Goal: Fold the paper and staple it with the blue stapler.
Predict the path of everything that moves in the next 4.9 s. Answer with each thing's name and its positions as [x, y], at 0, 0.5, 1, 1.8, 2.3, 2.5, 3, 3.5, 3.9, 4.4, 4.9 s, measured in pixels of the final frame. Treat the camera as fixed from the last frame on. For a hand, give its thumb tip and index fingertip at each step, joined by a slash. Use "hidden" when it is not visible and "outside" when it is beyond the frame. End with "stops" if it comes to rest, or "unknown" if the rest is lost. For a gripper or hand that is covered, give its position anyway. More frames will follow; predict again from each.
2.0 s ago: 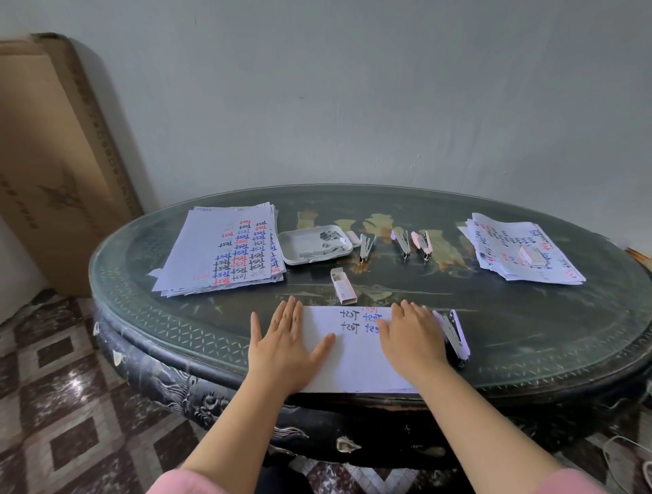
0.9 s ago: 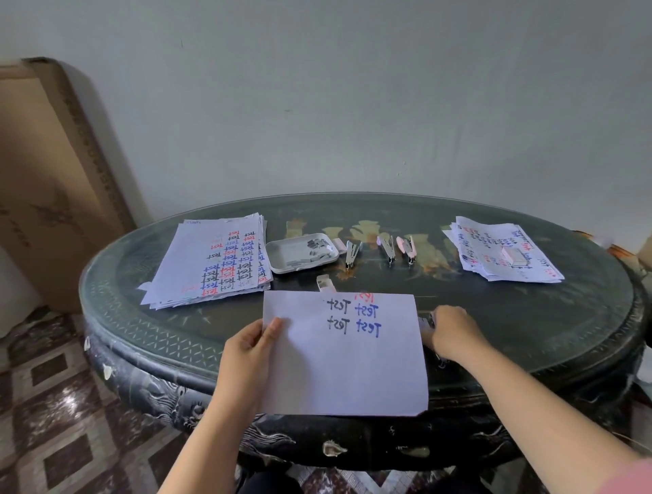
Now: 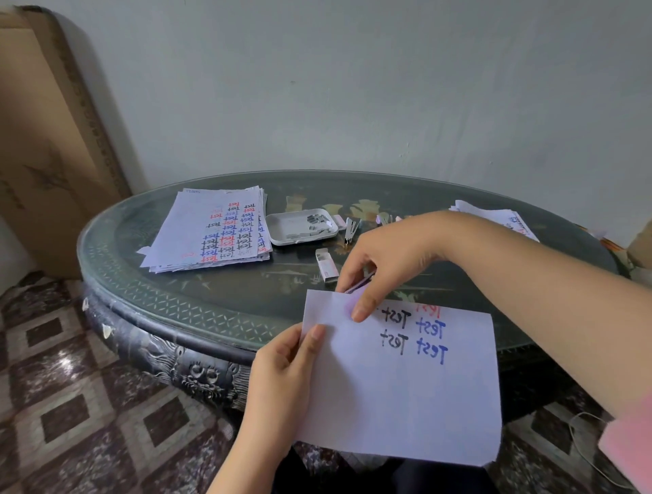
white paper with a few handwritten words: [401, 375] [397, 373] [374, 370] [355, 371] [336, 367] [335, 370] [341, 370] [314, 352] [310, 355] [392, 335] [574, 261]
purple stapler: [361, 290] [322, 289] [335, 285] [360, 293] [402, 287] [413, 288] [413, 291] [411, 283] [396, 295] [401, 310] [406, 326]
left hand: [325, 328]/[337, 341] [319, 335]/[325, 371] [302, 332]/[301, 362] [279, 335]/[292, 349] [257, 330]/[268, 351] [260, 330]/[270, 353] [262, 330]/[269, 354] [248, 315]/[248, 349] [250, 315]/[242, 349] [355, 263]/[351, 281] [493, 243]/[484, 226]
right hand: [344, 321]/[333, 309] [306, 323]/[323, 304] [316, 320]/[334, 310] [342, 323]/[363, 310] [392, 329]/[396, 305] [407, 329]/[393, 310] [403, 326]/[415, 310] [397, 289]/[403, 293] [383, 297]/[394, 294] [438, 313]/[426, 301] [619, 275]/[613, 272]

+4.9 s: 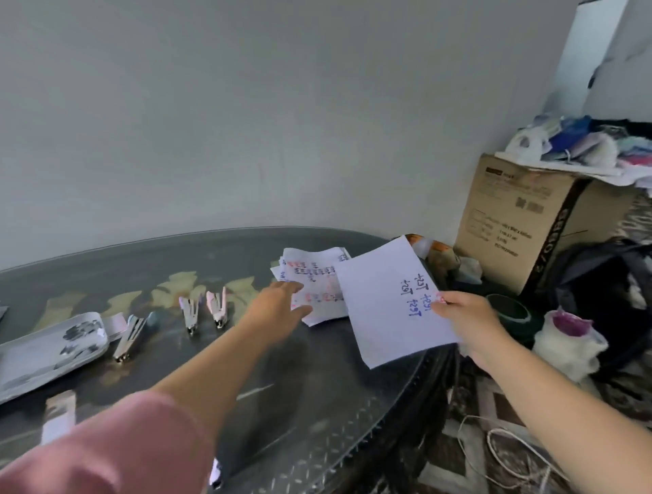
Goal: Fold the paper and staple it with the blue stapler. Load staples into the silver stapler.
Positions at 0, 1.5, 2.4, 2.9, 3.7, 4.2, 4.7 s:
white paper with a few handwritten words: [392, 301] [329, 283] stops
purple stapler: [215, 473] hidden [177, 346] [184, 320] stops
light blue and silver stapler: [132, 335] [132, 335] [132, 335] [132, 335] [127, 326] outside outside
left hand: [309, 306]/[300, 284] [304, 294]/[296, 270] [16, 444]/[49, 410] [45, 363]/[60, 343] [43, 363]/[48, 343] outside outside
right hand: [431, 308]/[427, 304] [320, 315]/[325, 310] [141, 359]/[167, 371] [153, 326]/[184, 322] [133, 336]/[139, 351] outside outside

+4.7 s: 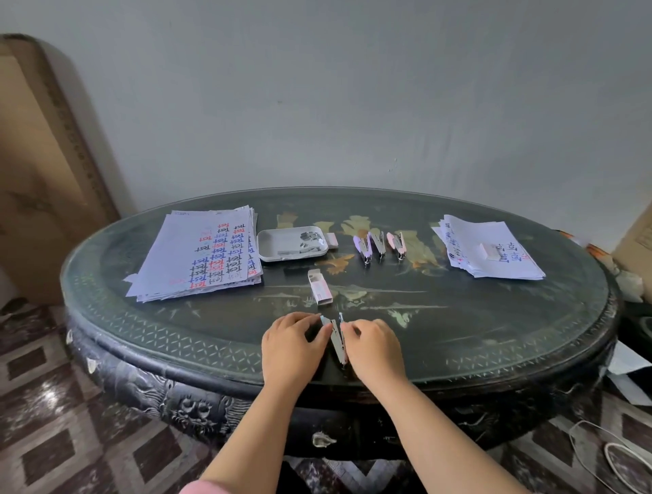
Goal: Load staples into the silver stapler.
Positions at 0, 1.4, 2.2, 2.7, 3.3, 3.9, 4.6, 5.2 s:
light blue and silver stapler: [337, 340] [347, 334] [326, 348] [335, 350] [329, 349] [327, 348] [329, 342] [352, 334]
left hand: [330, 324]/[322, 318] [306, 348]/[299, 345] [315, 346]/[317, 336] [314, 346]/[315, 342] [312, 348]/[313, 338] [314, 348]/[312, 339] [316, 343]/[313, 338] [284, 291]/[278, 275]
right hand: [345, 323]/[344, 335] [399, 317]/[397, 330] [334, 364]/[328, 339] [335, 358]/[323, 349] [349, 346]/[313, 343] [334, 341]/[309, 346] [339, 336]/[343, 337] [336, 266]/[333, 266]

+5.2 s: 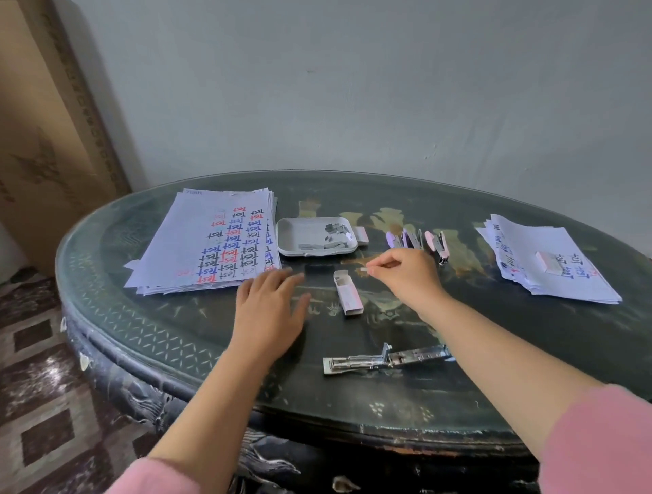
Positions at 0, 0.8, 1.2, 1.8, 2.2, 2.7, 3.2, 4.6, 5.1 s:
light blue and silver stapler: [387, 360] [387, 360] [387, 360] [387, 360] [387, 360] [387, 360] [387, 360] [387, 360] [355, 362]
open pink and white staple box: [347, 293] [347, 293] [360, 296] stops
left hand: [307, 296]/[301, 276] [299, 286]/[288, 267] [298, 287]/[287, 264] [298, 286]/[287, 268] [298, 290]/[293, 277] [301, 292]/[296, 280] [301, 292]/[296, 281] [340, 353]/[331, 335] [345, 378]/[338, 351]
right hand: [371, 271]/[367, 270] [327, 291]/[356, 266] [366, 304]/[353, 291] [342, 294]/[343, 296] [352, 295]/[351, 295] [349, 300]/[339, 298] [352, 300]/[349, 299] [360, 350]/[352, 328] [362, 369]/[347, 348]

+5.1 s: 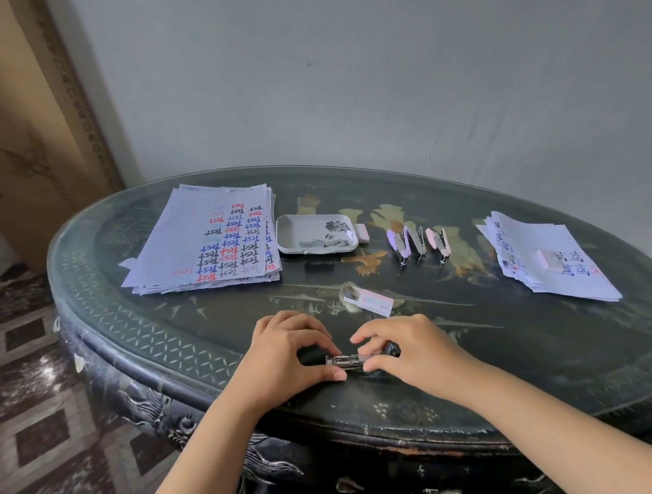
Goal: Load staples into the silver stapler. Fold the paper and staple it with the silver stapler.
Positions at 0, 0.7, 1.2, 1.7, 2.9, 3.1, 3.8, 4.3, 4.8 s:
light blue and silver stapler: [359, 363] [368, 364] [367, 365] [397, 363] [391, 362] [449, 354] hidden hidden hidden
white paper with columns of handwritten words: [207, 237] [207, 237] [207, 237] [207, 237] [207, 237] [207, 237] [207, 237] [201, 237] [313, 344]
left hand: [349, 379]/[341, 351] [349, 380]/[339, 354] [348, 379]/[338, 359] [349, 378]/[337, 359] [354, 377]/[345, 329] [349, 367]/[344, 328] [146, 243]/[149, 257] [144, 245]/[131, 239] [190, 366]/[201, 341]
right hand: [365, 370]/[350, 348] [354, 378]/[337, 360] [367, 370]/[356, 360] [435, 361]/[440, 350] [383, 376]/[386, 356] [440, 370]/[450, 362] [267, 248]/[266, 257] [251, 237]/[251, 215] [406, 363]/[374, 340]

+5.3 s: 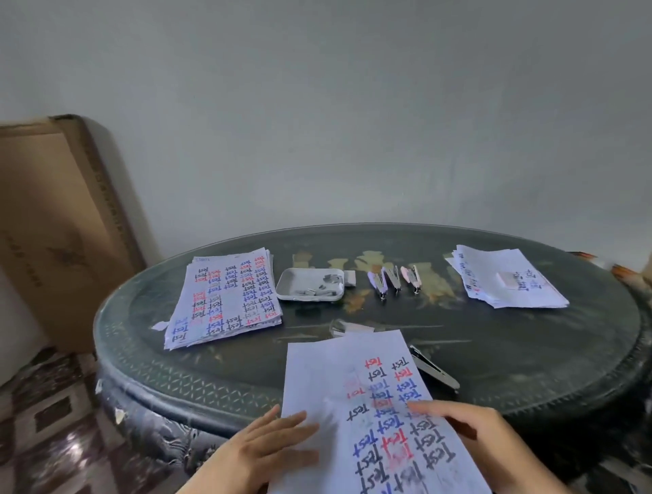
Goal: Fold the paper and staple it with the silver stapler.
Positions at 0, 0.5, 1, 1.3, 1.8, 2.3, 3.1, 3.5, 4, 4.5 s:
light blue and silver stapler: [434, 370] [434, 370] [434, 370] [434, 370] [434, 370] [434, 370] [434, 370] [434, 370] [433, 338] [433, 318]
white paper with columns of handwritten words: [365, 423] [341, 385] [331, 383] [331, 381] [329, 378] [335, 380] [330, 381] [346, 381] [364, 392] [351, 389]
left hand: [305, 489]/[327, 455] [288, 401]/[287, 405] [291, 388]/[272, 347] [291, 382]/[288, 359] [289, 400]/[284, 395] [336, 414]/[326, 412] [298, 430]/[279, 407] [289, 400]/[296, 398] [309, 350]/[305, 359] [299, 352]/[297, 368]
right hand: [428, 446]/[408, 433] [398, 403]/[430, 428] [399, 413]/[368, 381] [395, 378]/[363, 351] [360, 380]/[361, 368] [346, 401]/[343, 392] [369, 409]/[385, 360] [410, 404]/[388, 395] [419, 342]/[410, 364] [427, 328]/[428, 333]

